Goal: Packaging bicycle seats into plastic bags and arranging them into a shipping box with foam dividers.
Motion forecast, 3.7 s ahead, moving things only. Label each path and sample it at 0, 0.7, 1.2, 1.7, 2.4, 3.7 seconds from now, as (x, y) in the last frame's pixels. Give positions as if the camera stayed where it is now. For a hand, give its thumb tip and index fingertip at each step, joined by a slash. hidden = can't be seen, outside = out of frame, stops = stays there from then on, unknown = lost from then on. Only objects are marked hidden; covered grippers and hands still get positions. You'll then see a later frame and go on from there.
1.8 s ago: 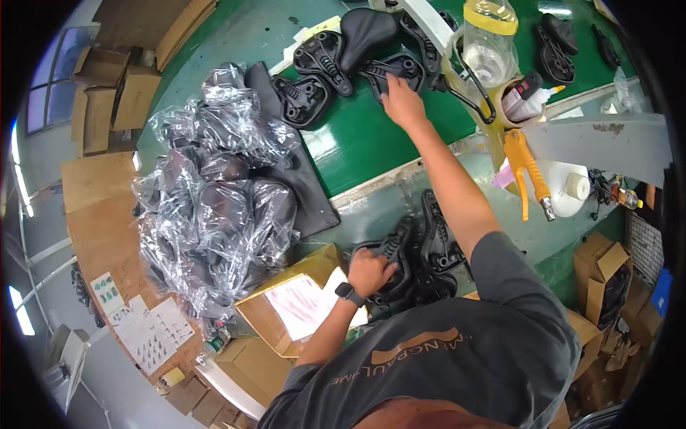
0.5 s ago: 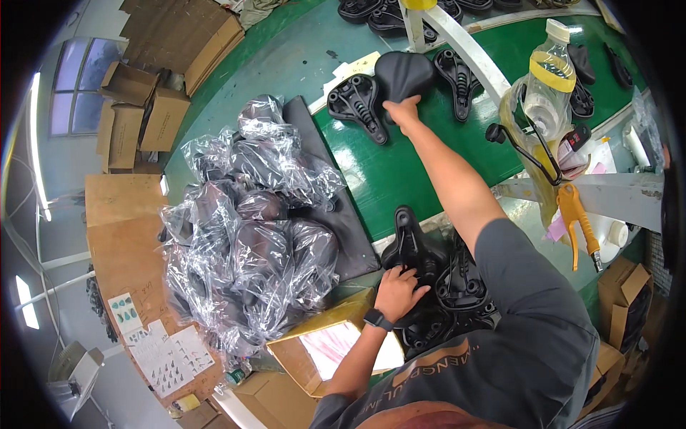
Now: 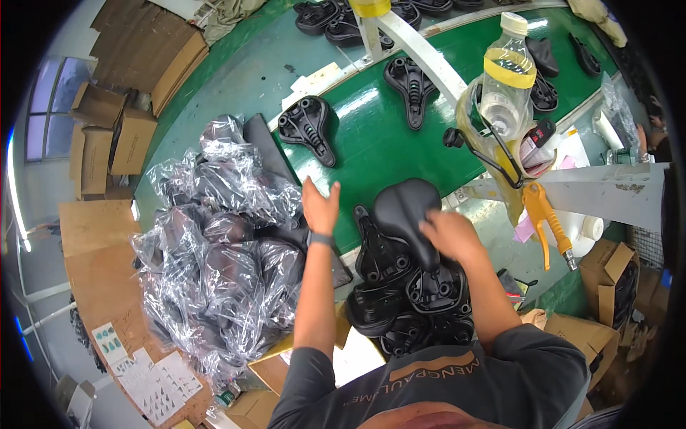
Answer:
black bicycle seat: (412, 88) (388, 107) (446, 329) outside outside outside
black bicycle seat: (308, 127) (306, 148) (335, 262) (305, 200) stops
clear plastic bag with red print: hidden hidden hidden hidden (330, 345) (312, 428)
left hand: (336, 184)/(307, 177) (307, 181)/(296, 172) (351, 289)/(319, 277) (346, 348)/(341, 349) (360, 334)/(359, 332) outside
right hand: (420, 229)/(433, 209) (382, 149)/(403, 131) (410, 299)/(425, 269) (432, 404)/(429, 384) (415, 417)/(421, 409) outside/(344, 423)

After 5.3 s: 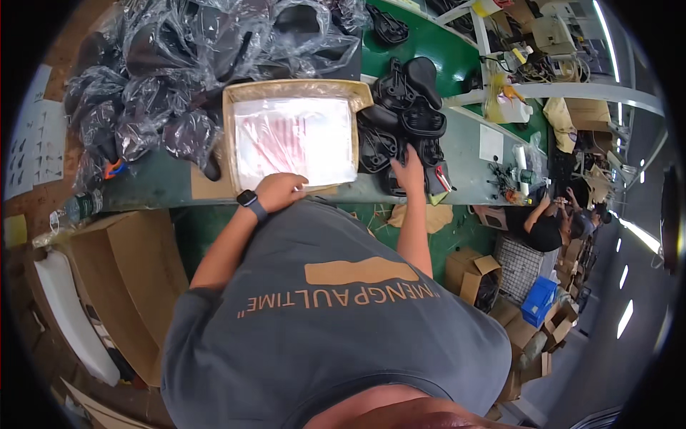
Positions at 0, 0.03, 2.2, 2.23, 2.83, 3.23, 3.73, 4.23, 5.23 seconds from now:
black bicycle seat: (413, 166) (415, 164) (418, 150) (413, 146) (330, 113) (241, 158) (117, 73) hidden hidden
clear plastic bag with red print: (274, 148) (276, 148) (273, 138) (273, 137) (249, 162) (210, 162) (114, 71) hidden hidden
clear plastic bag with red print: hidden hidden hidden hidden hidden hidden (201, 228) (263, 192) (333, 174)
left hand: (301, 191)/(305, 177) (303, 194)/(306, 181) (297, 151)/(294, 150) (298, 152)/(296, 151) (185, 178)/(190, 177) (186, 174)/(189, 171) (168, 236)/(141, 214) (285, 202)/(282, 186) (293, 190)/(290, 185)
right hand: (390, 162)/(407, 145) (393, 153)/(410, 136) (425, 199)/(405, 174) (416, 190)/(398, 165) (343, 168)/(326, 158) (280, 190)/(267, 130) (125, 47)/(129, 41) (314, 156)/(307, 158) (395, 129)/(381, 135)

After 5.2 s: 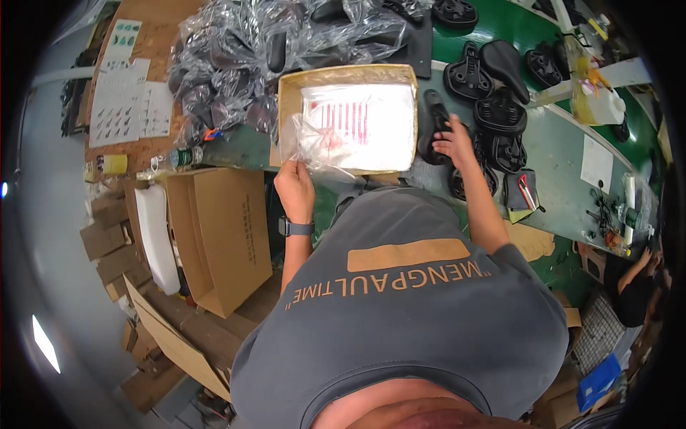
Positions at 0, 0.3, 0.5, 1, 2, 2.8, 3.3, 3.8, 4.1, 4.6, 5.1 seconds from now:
black bicycle seat: (434, 129) (443, 153) (444, 149) (398, 152) (247, 147) hidden hidden hidden hidden hidden hidden
black bicycle seat: (474, 180) (474, 180) (474, 180) (474, 180) hidden hidden (474, 173) (461, 168) (445, 171) (446, 172) (447, 150)
clear plastic bag with red print: (316, 148) (304, 148) (299, 143) (276, 149) (194, 178) hidden hidden hidden hidden hidden hidden
clear plastic bag with red print: hidden hidden hidden hidden hidden hidden (347, 134) (353, 126) (351, 124) (358, 124) (347, 120)
left hand: (299, 162)/(301, 158) (290, 142)/(290, 140) (308, 126)/(305, 128) (313, 128)/(316, 125) (224, 189)/(232, 186) (254, 186)/(255, 173) (359, 198)/(367, 181) (389, 161)/(387, 154) (406, 135)/(396, 129) (389, 127)/(388, 130) (351, 124)/(353, 130)
right hand: (453, 115)/(444, 123) (468, 169)/(458, 172) (452, 177)/(474, 155) (423, 203)/(412, 174) (294, 171)/(293, 123) (312, 122)/(314, 117) (471, 185)/(485, 185) (473, 147)/(467, 154) (488, 191)/(465, 191) (444, 204)/(470, 184) (458, 198)/(438, 176)

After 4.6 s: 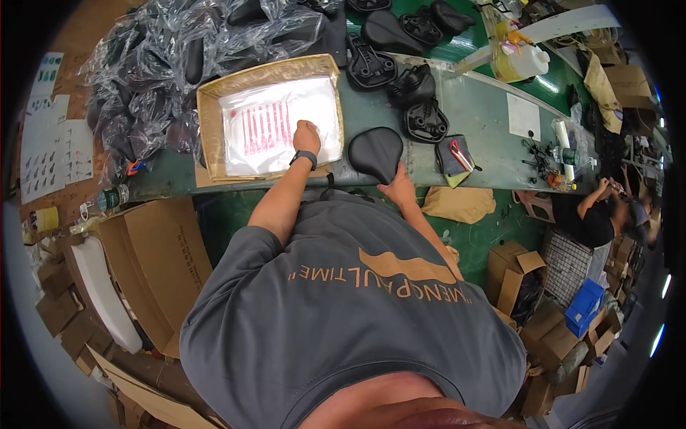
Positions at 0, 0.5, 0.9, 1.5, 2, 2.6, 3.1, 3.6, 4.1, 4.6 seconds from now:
black bicycle seat: (376, 153) (380, 126) (316, 124) (256, 152) (219, 187) (200, 153) (192, 157) (124, 77) hidden hidden
clear plastic bag with red print: (279, 127) (268, 123) (245, 127) (216, 161) (211, 208) (165, 194) (166, 169) (143, 70) hidden hidden
left hand: (310, 122)/(310, 126) (273, 126)/(275, 132) (233, 144)/(236, 134) (240, 183)/(235, 183) (236, 218)/(242, 216) (131, 205)/(132, 203) (154, 200)/(161, 189) (135, 116)/(148, 102) (188, 102)/(184, 94) (275, 159)/(272, 146)
right hand: (381, 185)/(403, 160) (403, 168)/(375, 154) (322, 169)/(314, 148) (275, 197)/(267, 177) (244, 225)/(241, 205) (213, 188)/(205, 185) (214, 198)/(213, 158) (176, 187)/(169, 148) (326, 166)/(342, 149) (377, 52)/(386, 42)

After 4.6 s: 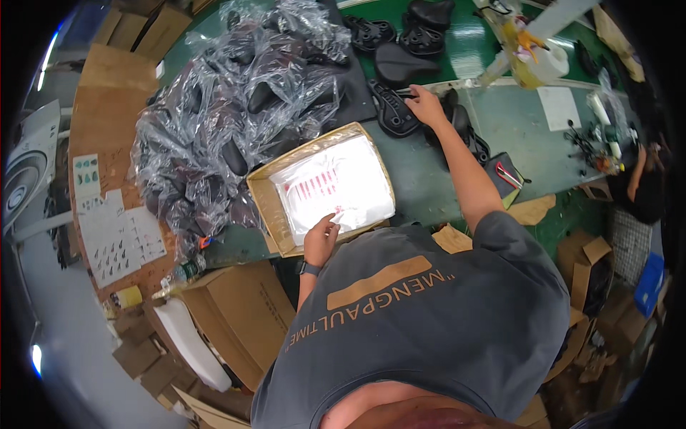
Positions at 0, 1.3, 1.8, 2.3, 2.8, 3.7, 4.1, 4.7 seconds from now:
black bicycle seat: (393, 109) (424, 165) (442, 195) (355, 183) (342, 190) (371, 221) (343, 230) (351, 209)
clear plastic bag with red print: (330, 188) (332, 189) (329, 191) (309, 208) (324, 229) (356, 247) (359, 273) (356, 260)
left hand: (339, 227)/(334, 215) (354, 174)/(359, 178) (345, 181)/(349, 180) (338, 202)/(340, 202) (330, 228)/(330, 228) (339, 240)/(341, 238) (353, 248)/(359, 242) (349, 252)/(357, 247)
right hand: (408, 98)/(414, 83) (414, 192)/(450, 174) (455, 229)/(434, 225) (363, 226)/(362, 205) (363, 224)/(356, 216) (398, 268)/(388, 241) (370, 270)/(359, 248) (372, 252)/(365, 233)

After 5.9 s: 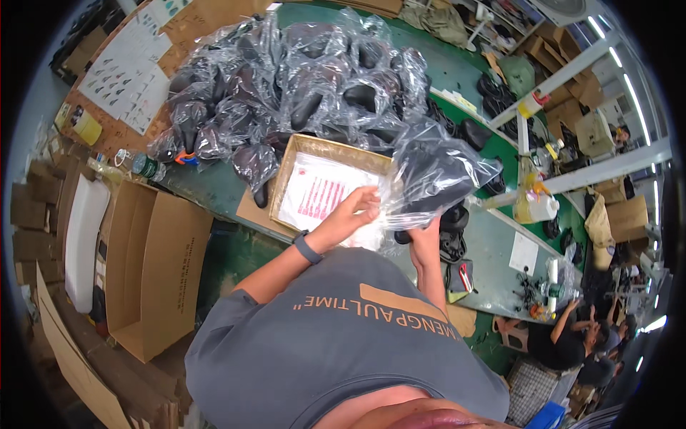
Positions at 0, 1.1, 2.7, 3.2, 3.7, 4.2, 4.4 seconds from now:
black bicycle seat: (454, 219) (450, 206) (410, 243) (408, 257) (402, 260) (412, 239) (380, 211)
clear plastic bag with red print: hidden (334, 203) (334, 203) (336, 199) (328, 194) (344, 206) (342, 230)
left hand: (381, 215)/(384, 211) (268, 120)/(268, 120) (307, 175)/(299, 183) (339, 203)/(344, 198) (363, 242)/(359, 239) (364, 227)/(361, 225) (368, 234)/(370, 237)
right hand: (405, 217)/(423, 195) (444, 222)/(463, 213) (396, 240)/(409, 227) (408, 281)/(429, 268) (392, 281)/(416, 272) (406, 270)/(406, 255) (384, 255)/(379, 235)

